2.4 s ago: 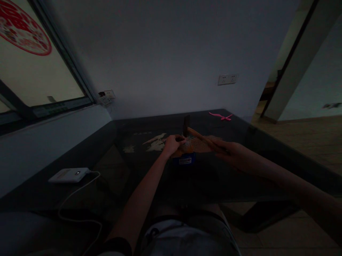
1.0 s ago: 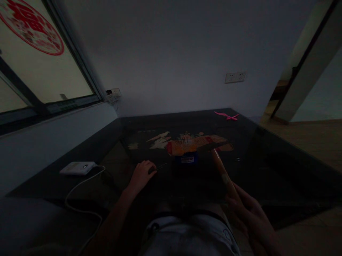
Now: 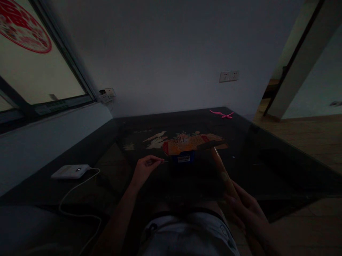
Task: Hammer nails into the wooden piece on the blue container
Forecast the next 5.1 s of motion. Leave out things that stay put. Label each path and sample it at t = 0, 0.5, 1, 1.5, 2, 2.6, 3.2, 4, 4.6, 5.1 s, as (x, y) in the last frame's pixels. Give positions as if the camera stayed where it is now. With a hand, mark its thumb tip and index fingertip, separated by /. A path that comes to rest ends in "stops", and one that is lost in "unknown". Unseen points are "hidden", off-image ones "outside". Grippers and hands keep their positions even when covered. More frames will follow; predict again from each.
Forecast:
wooden-handled hammer: (223, 173) (223, 173) (224, 170) (225, 167) (210, 135) (203, 130) (203, 137) (203, 138) (203, 136) (204, 139)
small metal nail: (163, 161) (172, 139) (186, 135) (187, 137) (186, 139) stops
left hand: (161, 162)/(161, 161) (173, 140)/(170, 136) (186, 136)/(188, 134) (186, 137)/(188, 136) (186, 139)/(186, 138) stops

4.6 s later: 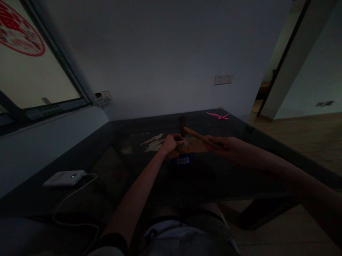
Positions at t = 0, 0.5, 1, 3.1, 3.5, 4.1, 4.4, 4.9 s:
wooden-handled hammer: (201, 138) (202, 140) (214, 150) (220, 170) (218, 163) (216, 152) (208, 141) (203, 140)
right hand: (213, 153)/(201, 142) (215, 155)/(204, 142) (224, 170)/(218, 157) (228, 194)/(224, 177) unknown

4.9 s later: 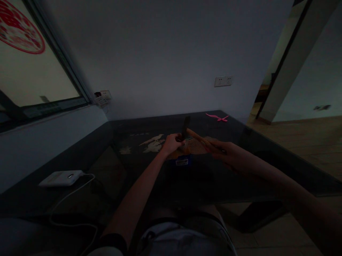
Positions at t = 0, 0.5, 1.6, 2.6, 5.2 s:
wooden-handled hammer: (203, 142) (203, 142) (203, 141) (203, 140) (234, 168)
left hand: (184, 142)/(184, 140) (184, 142)/(185, 141) (184, 143)/(184, 141) (184, 143)/(185, 141) (154, 168)/(154, 169)
right hand: (212, 155)/(202, 143) (215, 156)/(202, 144) (216, 156)/(205, 144) (215, 154)/(203, 142) (242, 189)/(237, 174)

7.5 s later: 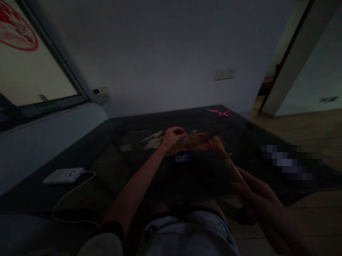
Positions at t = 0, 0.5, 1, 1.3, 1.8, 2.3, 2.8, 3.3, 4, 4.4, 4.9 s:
wooden-handled hammer: (230, 163) (226, 161) (208, 137) (204, 137) (205, 136) (203, 134) (204, 137) (204, 140) (204, 136) stops
right hand: (232, 181)/(227, 165) (230, 180)/(225, 165) (216, 156)/(209, 140) (216, 153)/(204, 140) (218, 152)/(206, 141) (216, 151)/(203, 139) (216, 154)/(205, 141) (216, 156)/(205, 143) (216, 153)/(204, 141) (217, 155)/(205, 142) (217, 153)/(207, 141)

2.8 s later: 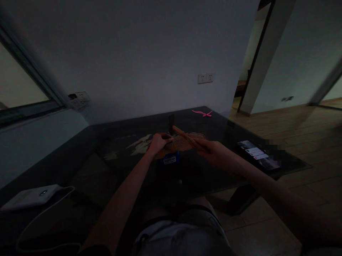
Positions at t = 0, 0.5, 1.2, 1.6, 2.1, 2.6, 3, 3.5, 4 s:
wooden-handled hammer: (188, 138) (189, 141) (188, 137) (189, 139) (190, 137) (188, 141) (190, 146) (223, 154) (228, 157)
left hand: (172, 140)/(172, 140) (172, 140)/(172, 140) (172, 140)/(172, 140) (172, 140)/(172, 140) (172, 140)/(172, 140) (173, 140)/(172, 140) (173, 141)/(172, 136) (167, 147)/(160, 129) (164, 161)/(161, 143)
right hand: (200, 153)/(189, 141) (200, 154)/(190, 144) (199, 152)/(188, 142) (200, 154)/(190, 143) (200, 152)/(192, 141) (199, 155)/(190, 145) (197, 160)/(192, 149) (227, 174)/(217, 157) (233, 165)/(227, 162)

